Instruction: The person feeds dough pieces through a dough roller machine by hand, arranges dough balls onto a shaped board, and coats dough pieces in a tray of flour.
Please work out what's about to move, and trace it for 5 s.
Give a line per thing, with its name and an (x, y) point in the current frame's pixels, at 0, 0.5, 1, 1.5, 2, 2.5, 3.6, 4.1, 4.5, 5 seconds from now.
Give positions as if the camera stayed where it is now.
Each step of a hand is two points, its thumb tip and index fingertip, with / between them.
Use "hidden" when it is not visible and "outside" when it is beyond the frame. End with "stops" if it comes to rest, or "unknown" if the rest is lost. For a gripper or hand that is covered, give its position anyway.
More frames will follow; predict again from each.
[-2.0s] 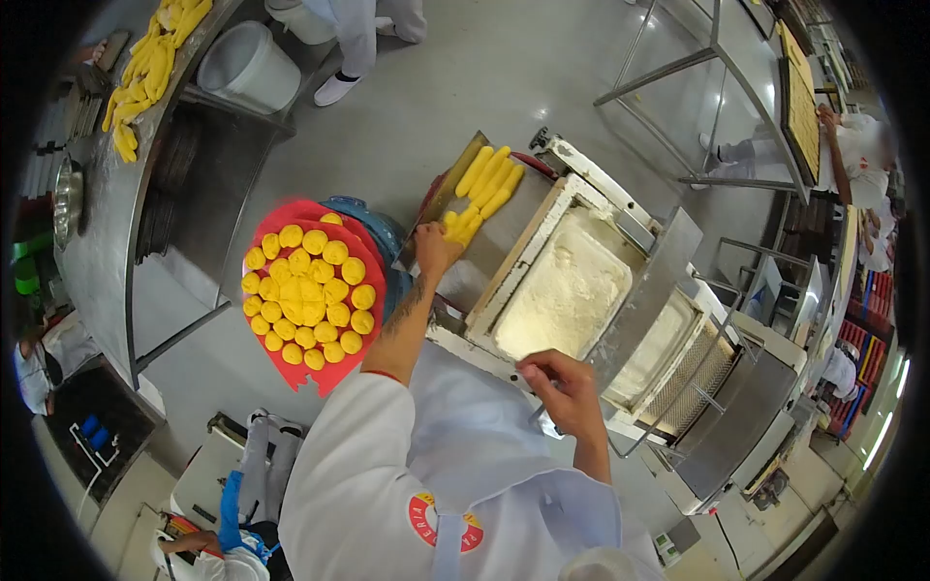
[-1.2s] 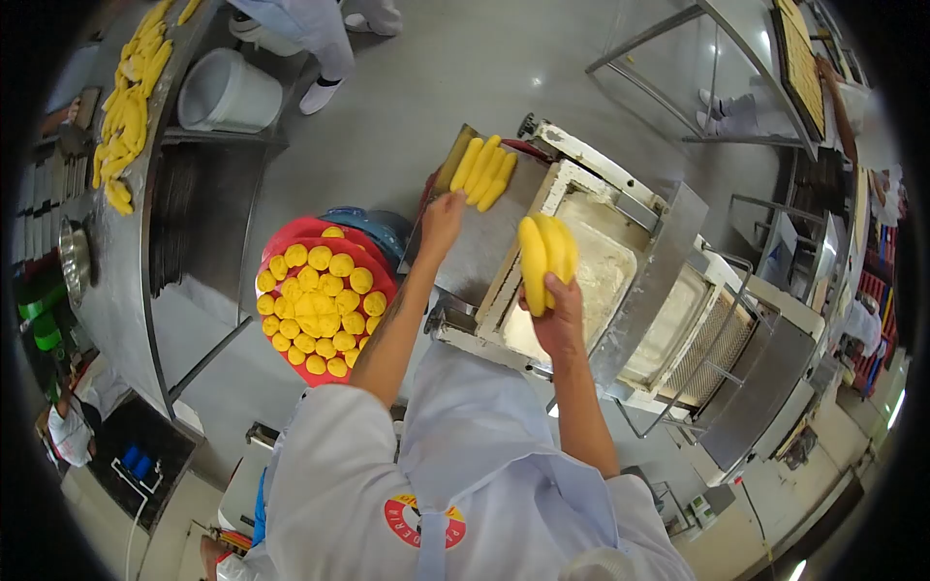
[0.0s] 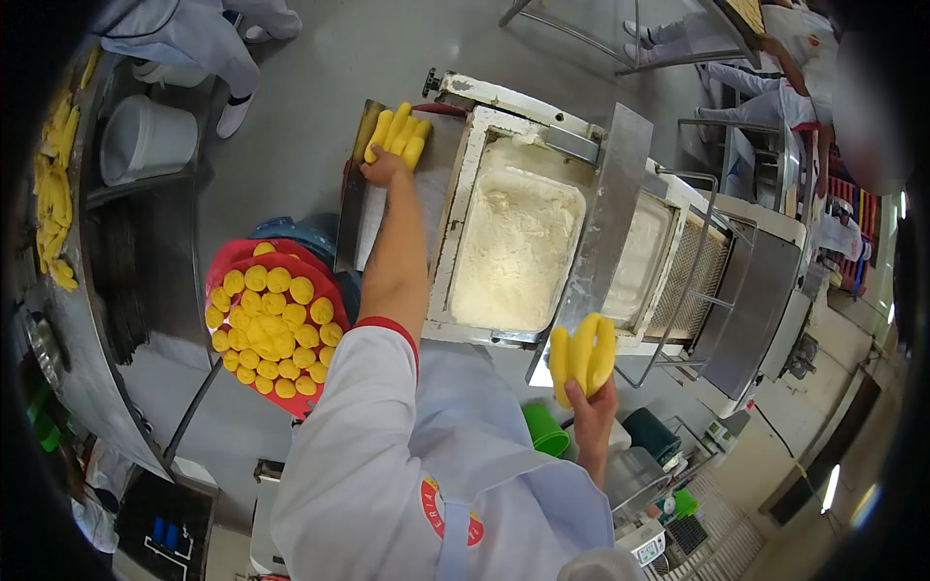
bunch of yellow dough rolls: (583, 357) (486, 223) (674, 364) (666, 355) (310, 425) hidden hidden hidden hidden hidden
bunch of yellow dough rolls: (397, 137) (343, 274) (562, 199) (520, 310) (231, 487) hidden hidden hidden hidden hidden
red shaped board with dough balls: (276, 327) (276, 327) (276, 327) (276, 327) (276, 327) (276, 327) (275, 334) (263, 348) (335, 423) (671, 377)
left hand: (372, 145)/(371, 158) (326, 249)/(305, 247) (559, 255)/(554, 236) (536, 317)/(515, 296) (210, 486)/(195, 480) (171, 416)/(169, 412) (287, 416)/(291, 412) (271, 429)/(274, 424) (228, 461)/(227, 448) (600, 355)/(590, 334)
right hand: (572, 380)/(588, 359) (502, 269)/(493, 238) (684, 385)/(681, 355) (677, 371)/(676, 345) (318, 439)/(291, 401) (215, 357)/(214, 331) (254, 238)/(255, 232) (247, 258)/(248, 252) (418, 365)/(419, 346) (733, 371)/(734, 362)

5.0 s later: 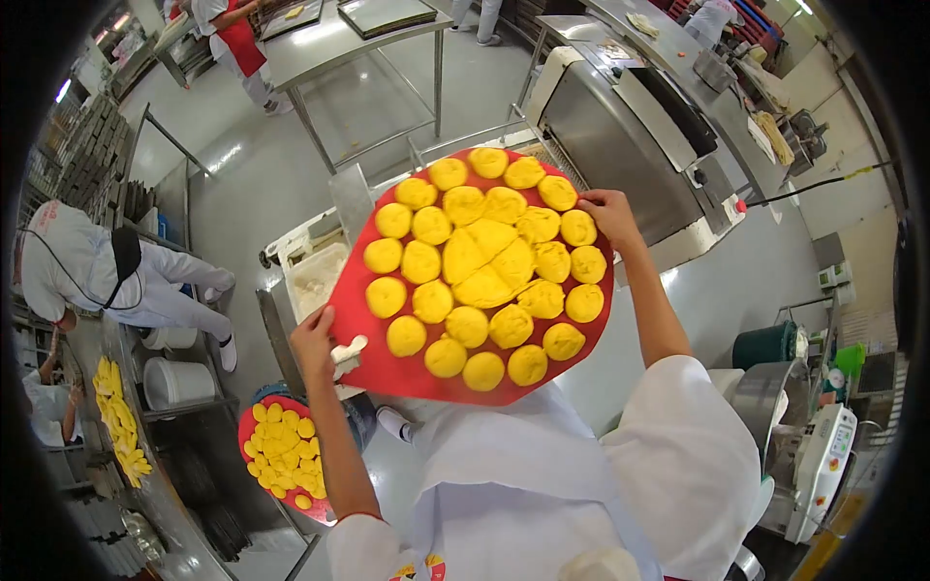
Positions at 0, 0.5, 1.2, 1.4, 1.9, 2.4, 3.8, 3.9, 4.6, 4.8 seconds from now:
red shaped board with dough balls: (472, 276) (511, 239) (473, 220) (512, 231) stops
yellow dough ball: (446, 357) (446, 357) (446, 357) (446, 357) (446, 357) (446, 357) (446, 357) (446, 357) (493, 304) (444, 291)
yellow dough ball: (484, 372) (484, 372) (484, 372) (484, 372) (484, 372) (484, 372) (484, 372) (484, 372) (529, 306) (549, 305)
left hand: (329, 307)/(328, 303) (398, 240)/(399, 241) (406, 515)/(405, 510) (420, 554)/(416, 551) outside (436, 575)/(434, 569) (442, 447)/(436, 438) (467, 409)/(457, 397) (495, 305)/(485, 293) (444, 265)/(440, 274)
right hand: (579, 202)/(578, 198) (603, 179)/(600, 175) (398, 290)/(384, 277) (340, 413)/(325, 403) (328, 549)/(323, 542) (328, 489)/(324, 482) (600, 391)/(595, 388) (612, 371)/(606, 368) (523, 319)/(530, 291) (537, 302)/(538, 280)

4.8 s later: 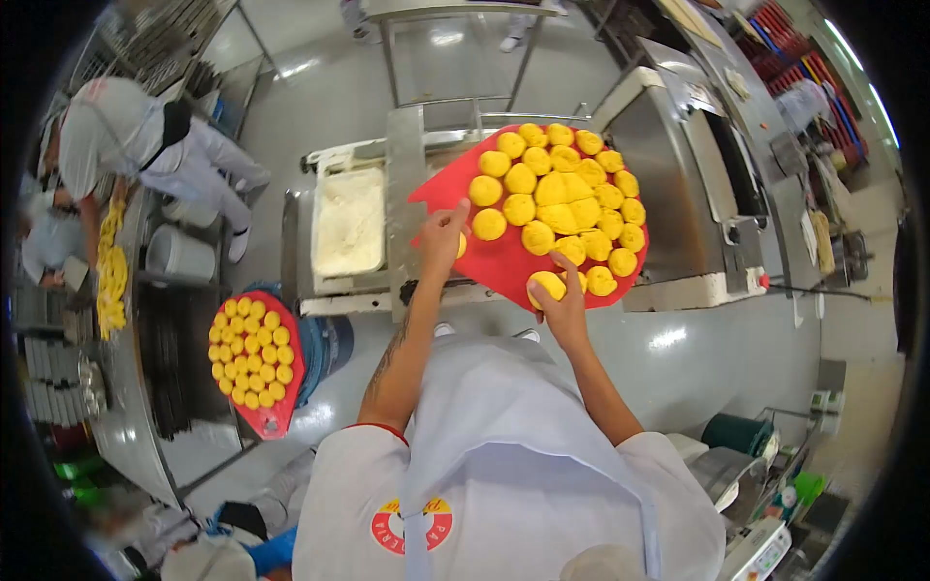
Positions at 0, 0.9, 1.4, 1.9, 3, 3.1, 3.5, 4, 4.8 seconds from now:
yellow dough ball: (456, 244) (695, 244) (712, 223) hidden hidden hidden hidden hidden hidden
yellow dough ball: (546, 288) (704, 215) (762, 196) hidden hidden hidden hidden hidden hidden
yellow dough ball: (538, 237) (538, 237) (538, 237) (547, 239) (715, 135) (774, 150) (741, 137) hidden hidden
yellow dough ball: (488, 224) (488, 224) (488, 224) (488, 224) (485, 197) (488, 192) (629, 174) (788, 182) hidden
yellow dough ball: hidden hidden hidden (520, 145) (520, 145) (520, 145) (582, 173) (657, 216) hidden
left hand: (464, 217)/(458, 224) (702, 205)/(690, 188) (721, 206)/(710, 193) (593, 224)/(576, 211) (496, 203)/(478, 186) (500, 199)/(478, 180) (635, 190)/(625, 159) (690, 200)/(683, 180) (533, 157)/(509, 149)
right hand: (536, 281)/(545, 262) (700, 216)/(702, 184) (728, 226)/(737, 198) (742, 157)/(744, 146) (731, 133)/(722, 122) (784, 150)/(783, 141) (752, 154)/(773, 145) (781, 186)/(789, 178) (721, 151)/(720, 143)

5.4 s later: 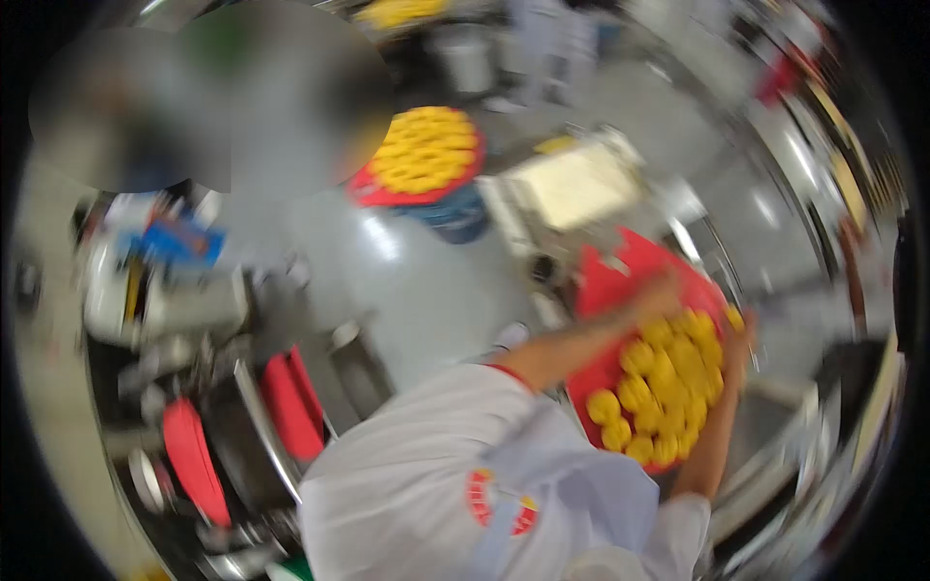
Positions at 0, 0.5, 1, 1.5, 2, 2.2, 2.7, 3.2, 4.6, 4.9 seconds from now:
yellow dough ball: (734, 320) (726, 371) (723, 410) (723, 411) (721, 416) (723, 408) (721, 426) (771, 543) hidden hidden
yellow dough ball: hidden (636, 273) (543, 314) (542, 337) (516, 310) (509, 319) (554, 324) (584, 360) hidden hidden
yellow dough ball: hidden (613, 292) (526, 337) (520, 358) (504, 332) (502, 340) (533, 350) (550, 384) (748, 540) hidden
left hand: (675, 307)/(670, 295) (634, 268)/(641, 257) (547, 309)/(555, 294) (548, 341)/(554, 324) (511, 301)/(525, 302) (506, 308)/(520, 313) (550, 330)/(559, 303) (574, 357)/(592, 342) (731, 481)/(746, 464) (628, 420)/(641, 395)
right hand: (725, 316)/(744, 307) (747, 357)/(741, 342) (712, 359)/(704, 346) (714, 385)/(711, 370) (715, 386)/(711, 367) (716, 382)/(712, 367) (736, 426)/(734, 397) (762, 531)/(781, 519) (744, 536)/(758, 536) (746, 546)/(751, 544)

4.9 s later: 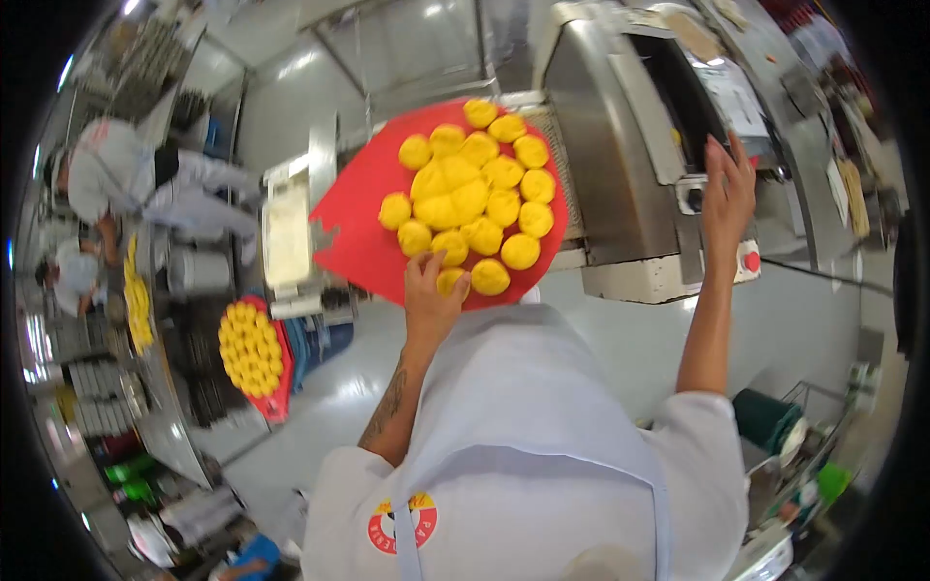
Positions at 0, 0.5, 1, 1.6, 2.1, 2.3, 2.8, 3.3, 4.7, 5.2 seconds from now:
yellow dough ball: (452, 282) (421, 292) (467, 276) (537, 251) (751, 62) hidden hidden hidden hidden hidden
yellow dough ball: (490, 276) (488, 279) (807, 138) (694, 79) hidden hidden hidden hidden hidden hidden
yellow dough ball: (520, 251) (520, 251) (527, 259) (749, 100) hidden hidden hidden hidden hidden hidden
yellow dough ball: (480, 112) (480, 112) (480, 112) (480, 112) (480, 112) (480, 112) (485, 109) (646, 78) hidden hidden
yellow dough ball: (507, 128) (507, 128) (507, 128) (507, 128) (507, 128) (507, 128) (507, 128) (516, 129) (683, 66) hidden
left hand: (466, 276)/(443, 254) (430, 290)/(414, 276) (529, 270)/(526, 244) (579, 189)/(564, 166) (500, 152)/(521, 130) (418, 203)/(429, 193) (496, 110)/(473, 94) (521, 131)/(510, 116) (504, 173)/(503, 151) (419, 143)/(396, 135)
right hand: (709, 146)/(713, 133) (482, 295)/(484, 263) (801, 129)/(828, 124) (748, 92)/(754, 79) (760, 58)/(762, 45) (688, 54)/(691, 53) (540, 126)/(558, 117) (645, 64)/(667, 47) (693, 82)/(711, 67) (546, 171)/(546, 157)

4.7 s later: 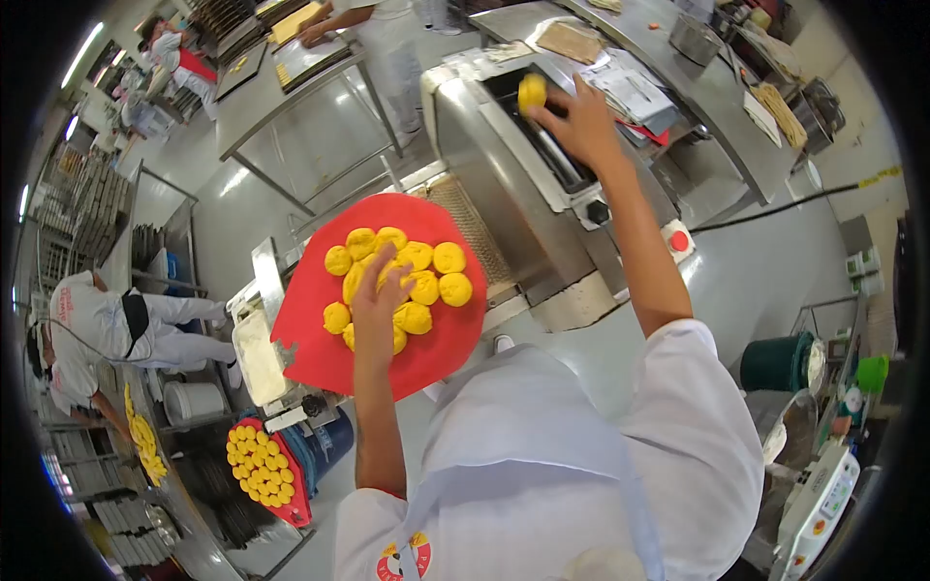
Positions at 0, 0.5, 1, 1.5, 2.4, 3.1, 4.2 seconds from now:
yellow dough ball: (339, 260) (336, 256) (306, 289) (274, 330) (587, 116) hidden hidden
yellow dough ball: (337, 317) (337, 317) (321, 350) (289, 356) (439, 310) (523, 105) hidden
yellow dough ball: (360, 243) (360, 243) (345, 255) (494, 54) hidden hidden hidden
yellow dough ball: (449, 259) (449, 259) (449, 259) (449, 259) (449, 259) (449, 259) (611, 13)
left hand: (389, 272)/(389, 249) (338, 252)/(318, 250) (315, 315)/(299, 313) (259, 328)/(260, 310) (445, 264)/(441, 249) (346, 299)/(343, 283) (399, 352)/(377, 349)
right hand: (545, 106)/(558, 80) (434, 250)/(432, 237) (343, 265)/(335, 231) (476, 49)/(492, 24) (584, 127)/(592, 104) (536, 102)/(549, 74) (593, 23)/outside

